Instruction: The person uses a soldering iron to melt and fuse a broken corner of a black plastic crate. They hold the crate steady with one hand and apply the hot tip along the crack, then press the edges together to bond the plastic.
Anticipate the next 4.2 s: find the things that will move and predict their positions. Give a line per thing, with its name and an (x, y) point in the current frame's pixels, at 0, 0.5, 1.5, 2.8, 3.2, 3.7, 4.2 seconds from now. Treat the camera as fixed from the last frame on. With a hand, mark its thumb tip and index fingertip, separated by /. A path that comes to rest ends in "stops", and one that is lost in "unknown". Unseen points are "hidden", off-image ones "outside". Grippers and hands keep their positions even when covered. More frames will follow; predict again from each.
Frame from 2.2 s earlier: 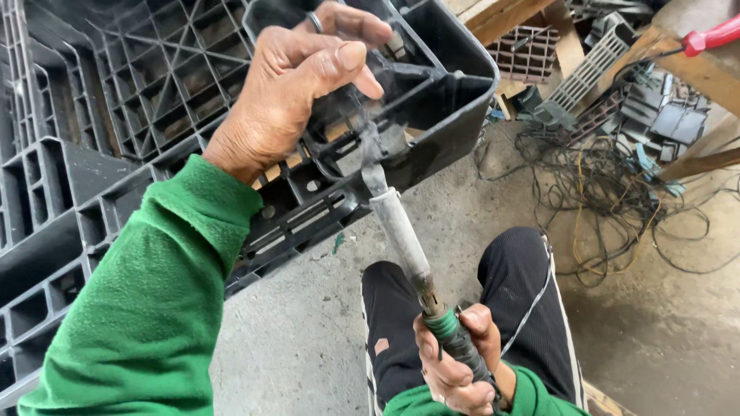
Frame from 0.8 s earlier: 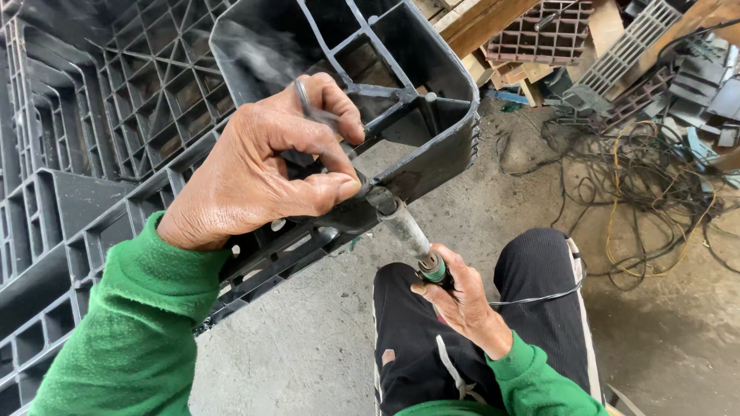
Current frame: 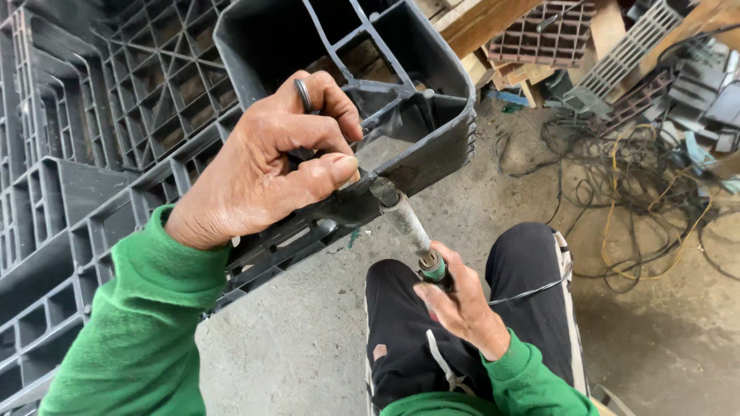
soldering iron with green and black handle: (421, 245) (423, 231) (429, 226) (431, 224) (429, 229) (442, 218) (462, 206)
left hand: (342, 174)/(339, 176) (357, 227)/(356, 161) (381, 224)/(381, 169) (384, 232)/(386, 172) (385, 231)/(386, 175) (382, 235)/(383, 175) (380, 233)/(380, 176)
right hand: (421, 287)/(428, 246) (428, 275)/(434, 238) (430, 270)/(437, 233) (431, 268)/(440, 232) (431, 268)/(434, 234) (448, 252)/(459, 217) (480, 238)/(490, 204)

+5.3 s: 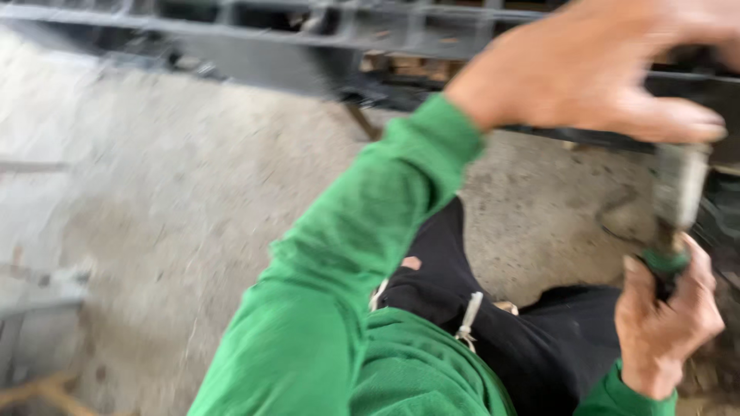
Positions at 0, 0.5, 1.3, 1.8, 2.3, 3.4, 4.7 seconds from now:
soldering iron with green and black handle: (671, 225) (689, 281) (598, 236) (597, 225) (578, 227) (575, 232) (569, 227)
right hand: (632, 259)/(676, 249) (653, 287)/(672, 271) (570, 272)/(616, 254) (562, 263)/(612, 247) (541, 262)/(596, 250) (535, 261)/(595, 253) (538, 257)/(592, 242)

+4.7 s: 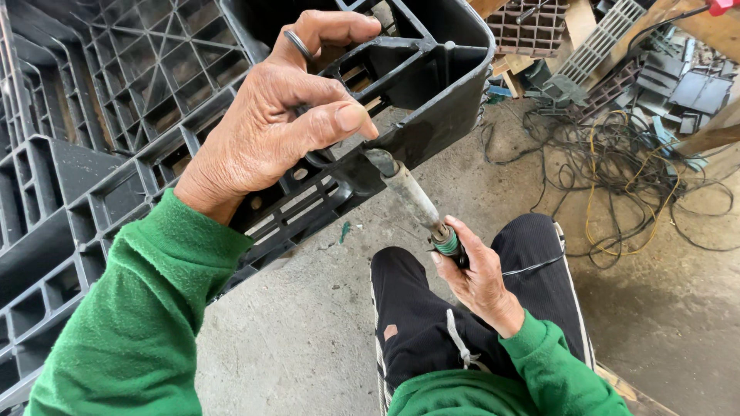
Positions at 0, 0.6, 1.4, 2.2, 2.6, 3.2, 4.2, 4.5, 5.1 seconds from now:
left hand: (356, 127)/(367, 134) (344, 115)/(361, 127) (348, 116)/(363, 132) (343, 117)/(359, 126) (330, 91)/(329, 91) (344, 129)/(337, 114) (342, 140)/(342, 126) (344, 146)/(343, 135) (344, 163)/(347, 144)
right hand: (435, 255)/(449, 218) (437, 263)/(449, 225) (435, 262)/(446, 224) (431, 263)/(441, 224) (439, 260)/(444, 224) (441, 251)/(443, 217) (429, 254)/(428, 218) stops

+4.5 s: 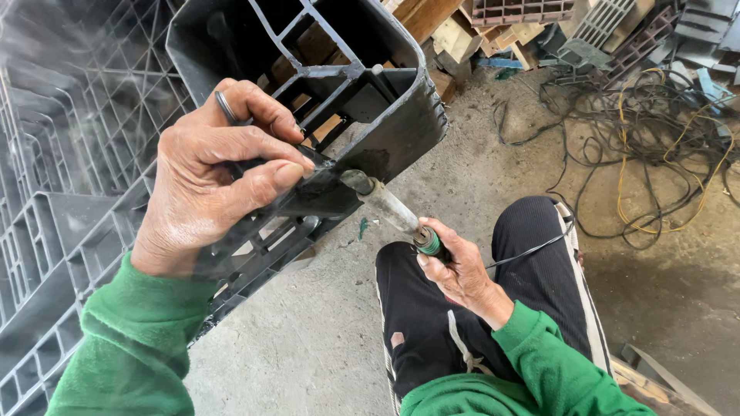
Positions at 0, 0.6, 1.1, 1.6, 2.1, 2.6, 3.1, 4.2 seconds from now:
soldering iron with green and black handle: (410, 225) (411, 229) (411, 233) (416, 242) (446, 245) (431, 227) (418, 224) (417, 215)
left hand: (297, 179)/(298, 168) (300, 195)/(302, 176) (299, 197)/(303, 176) (291, 190)/(293, 170) (246, 177)/(261, 171) (193, 125)/(221, 109) (262, 215)/(218, 208) (290, 246)/(252, 245)
right hand: (423, 262)/(421, 226) (423, 263)/(423, 226) (423, 267)/(425, 230) (429, 286)/(428, 244) (484, 336)/(485, 255) (436, 296)/(436, 249) (418, 263)/(423, 234) (413, 248)/(423, 216)

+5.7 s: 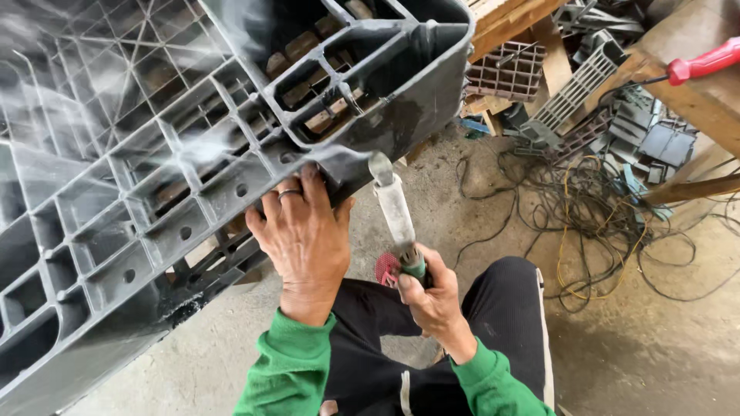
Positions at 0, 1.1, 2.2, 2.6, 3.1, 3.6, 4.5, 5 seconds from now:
soldering iron with green and black handle: (404, 239) (400, 228) (414, 224) (391, 242) (395, 236) (394, 234) (406, 223) (398, 233)
left hand: (353, 199)/(303, 165) (297, 108)/(319, 104) (328, 138)/(354, 119) (310, 120)/(345, 106) (312, 135)/(345, 128) (314, 153)/(348, 134) (310, 161)/(343, 135) (328, 144)/(365, 127)
right hand: (402, 278)/(406, 249) (398, 267)/(403, 239) (410, 263)/(409, 237) (394, 281)/(391, 253) (395, 272)/(403, 243) (393, 269)/(399, 239) (401, 262)/(404, 234) (394, 270)/(400, 239)

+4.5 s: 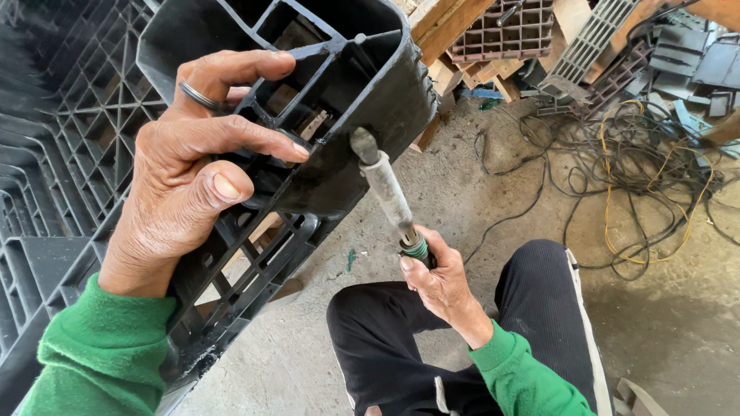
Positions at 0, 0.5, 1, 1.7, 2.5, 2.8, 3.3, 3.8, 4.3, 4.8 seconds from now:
soldering iron with green and black handle: (402, 223) (396, 234) (399, 232) (459, 241) (420, 198) (426, 198) (427, 240) (409, 240) (412, 241) (417, 241)
left hand: (227, 198)/(292, 157) (257, 174)/(314, 144) (250, 181)/(307, 145) (158, 11)/(214, 28) (216, 56)/(270, 52) (230, 80)/(288, 84) (230, 108)/(291, 105) (225, 170)/(291, 141) (226, 177)/(287, 148) (221, 183)/(290, 147)
right hand: (403, 264)/(403, 235) (397, 273)/(399, 240) (400, 272)/(404, 241) (465, 296)/(472, 250) (442, 252)/(450, 212) (445, 257)/(455, 219) (435, 289)/(426, 251) (428, 279)/(413, 245) (432, 277)/(416, 250) (436, 275)/(421, 249)

